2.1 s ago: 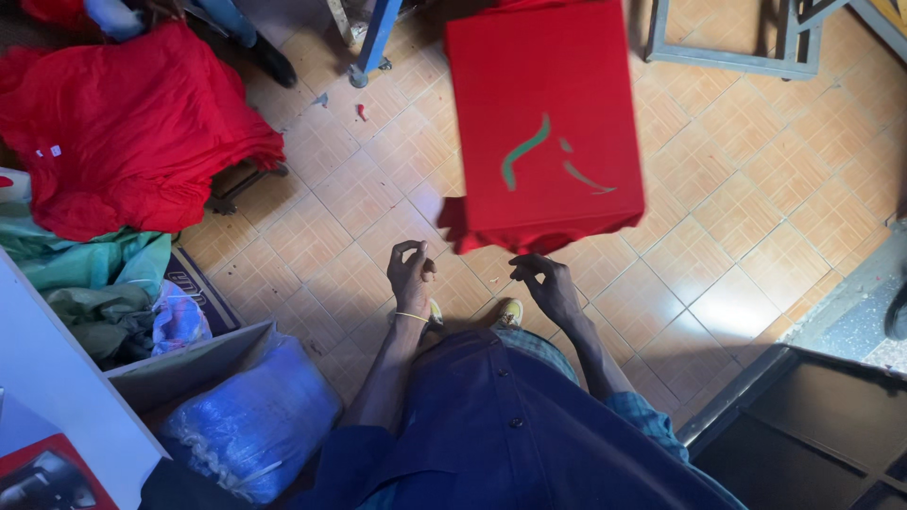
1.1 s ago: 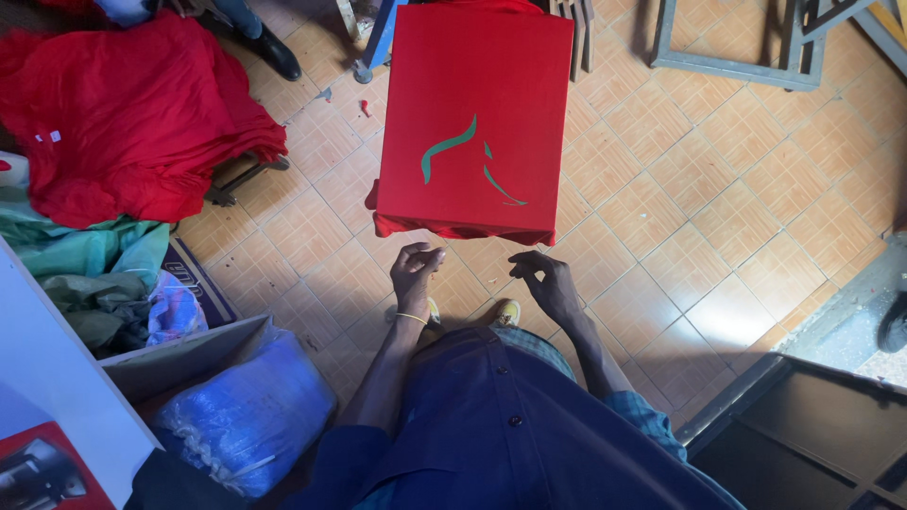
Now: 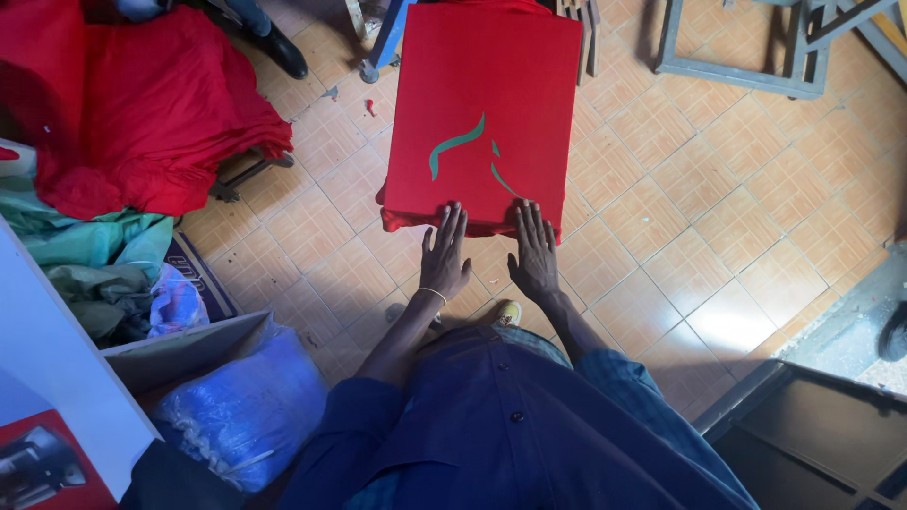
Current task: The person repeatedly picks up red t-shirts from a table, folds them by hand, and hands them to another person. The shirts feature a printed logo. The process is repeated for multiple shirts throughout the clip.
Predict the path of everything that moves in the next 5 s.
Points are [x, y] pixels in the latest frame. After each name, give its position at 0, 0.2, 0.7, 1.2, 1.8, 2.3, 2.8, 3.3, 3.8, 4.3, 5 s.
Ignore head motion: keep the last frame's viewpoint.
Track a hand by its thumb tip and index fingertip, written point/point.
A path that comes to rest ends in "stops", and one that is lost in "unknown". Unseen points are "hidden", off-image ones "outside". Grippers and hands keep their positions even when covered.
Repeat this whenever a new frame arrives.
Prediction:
red t-shirt with green logo: [482, 119] [482, 119] [479, 125] [487, 136] [486, 143] [484, 146] [484, 154] [488, 162] [487, 162] [489, 158] [489, 117]
left hand: [465, 263]/[465, 212] [465, 267]/[466, 220] [442, 289]/[439, 282] [416, 244]/[443, 252] [385, 241]/[390, 241] [368, 243]/[374, 242] [389, 253]/[373, 246] [400, 264]/[368, 248] [400, 264]/[368, 246] [393, 271]/[363, 252] [402, 258]/[396, 253]
right hand: [511, 258]/[517, 209] [513, 267]/[515, 220] [526, 244]/[525, 237] [539, 271]/[536, 267] [554, 268]/[555, 262] [568, 253]/[563, 245] [573, 276]/[580, 275] [562, 284]/[581, 281] [563, 287]/[569, 274] [565, 289]/[569, 276] [549, 271]/[554, 279]

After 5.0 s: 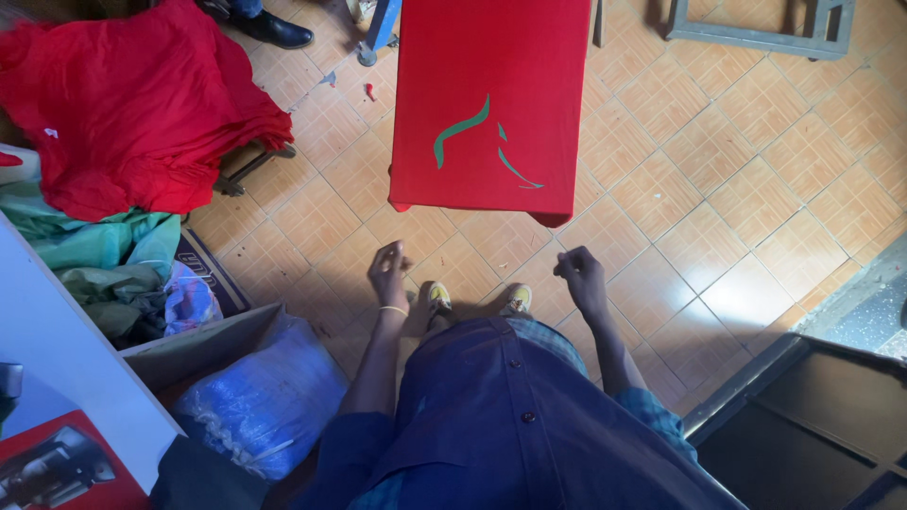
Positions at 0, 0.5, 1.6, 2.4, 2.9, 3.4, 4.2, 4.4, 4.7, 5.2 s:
left hand: [405, 245]/[398, 240] [462, 247]/[459, 199] [468, 250]/[461, 198] [466, 250]/[458, 197] [460, 248]/[455, 197] [460, 251]/[452, 200] [459, 248]/[449, 197] [459, 249]/[451, 198] [446, 255]/[443, 206] [438, 291]/[431, 276]
right hand: [556, 253]/[560, 260] [528, 251]/[527, 205] [530, 248]/[529, 205] [527, 250]/[524, 207] [528, 251]/[523, 208] [525, 253]/[520, 211] [523, 250]/[517, 209] [525, 250]/[518, 212] [536, 254]/[522, 234] [557, 277]/[549, 270]

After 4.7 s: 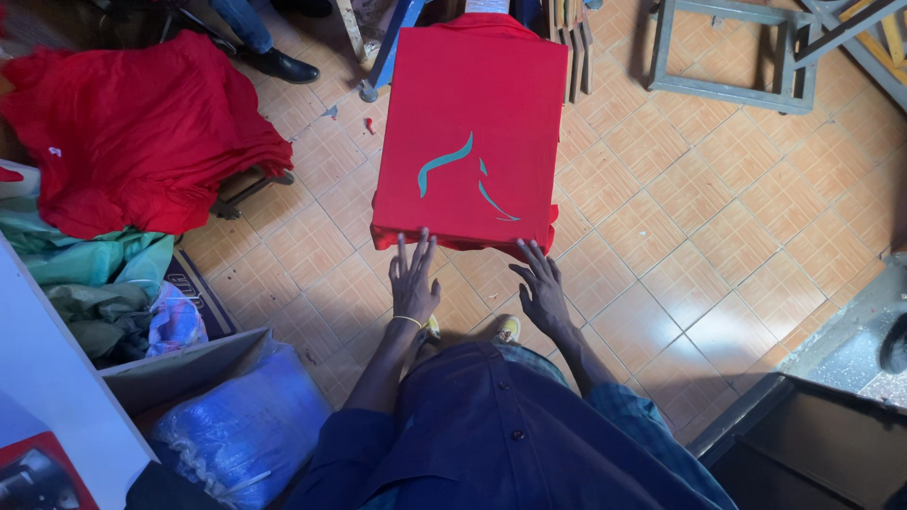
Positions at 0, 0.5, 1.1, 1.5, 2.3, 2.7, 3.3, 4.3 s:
left hand: [436, 285]/[434, 238] [427, 321]/[421, 305] [448, 293]/[446, 282] [446, 268]/[449, 260] [480, 291]/[480, 280] [483, 291]/[489, 287] [466, 282]/[465, 273] [472, 284]/[479, 271]
right hand: [522, 287]/[510, 267] [543, 310]/[536, 303] [530, 288]/[521, 281] [526, 271]/[517, 264] [512, 286]/[501, 281] [512, 280]/[504, 275] [542, 264]/[535, 258] [488, 282]/[488, 249]

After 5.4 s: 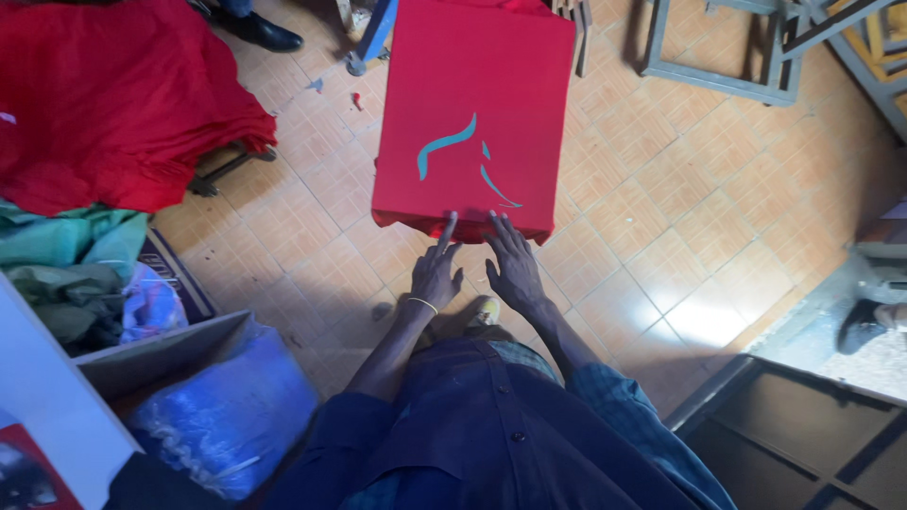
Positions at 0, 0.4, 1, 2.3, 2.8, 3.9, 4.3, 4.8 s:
left hand: [462, 274]/[464, 244] [470, 271]/[469, 241] [447, 281]/[457, 246] [449, 277]/[460, 254] [457, 279]/[456, 269] [462, 281]/[469, 272] [457, 289]/[464, 277] [464, 292]/[467, 287]
right hand: [487, 266]/[482, 237] [495, 273]/[483, 249] [468, 264]/[465, 241] [478, 278]/[469, 260] [484, 268]/[482, 265] [477, 276]/[471, 263] [476, 281]/[471, 270] [470, 290]/[467, 285]

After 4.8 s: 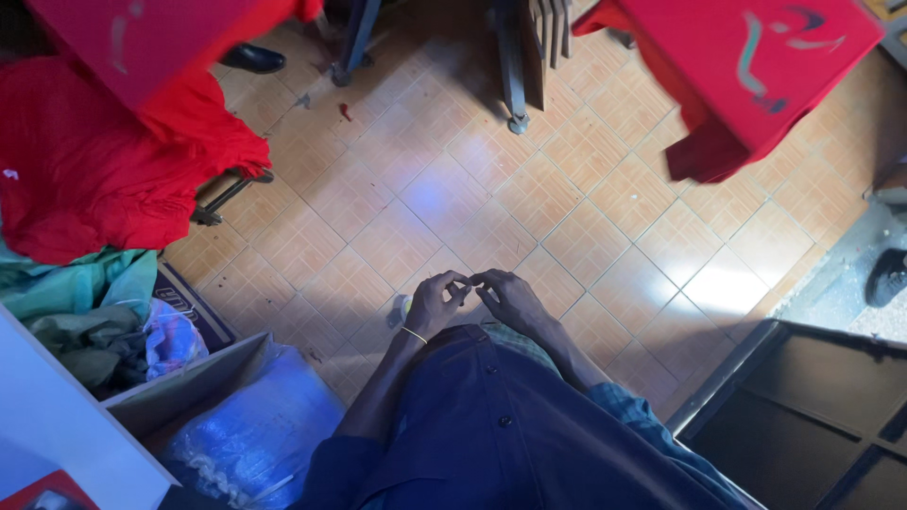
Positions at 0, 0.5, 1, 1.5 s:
left hand: [469, 291]/[472, 286] [487, 286]/[491, 268] [476, 275]/[483, 223] [476, 272]/[483, 221]
right hand: [475, 289]/[472, 283] [496, 266]/[489, 247] [516, 264]/[512, 221] [486, 269]/[484, 220]

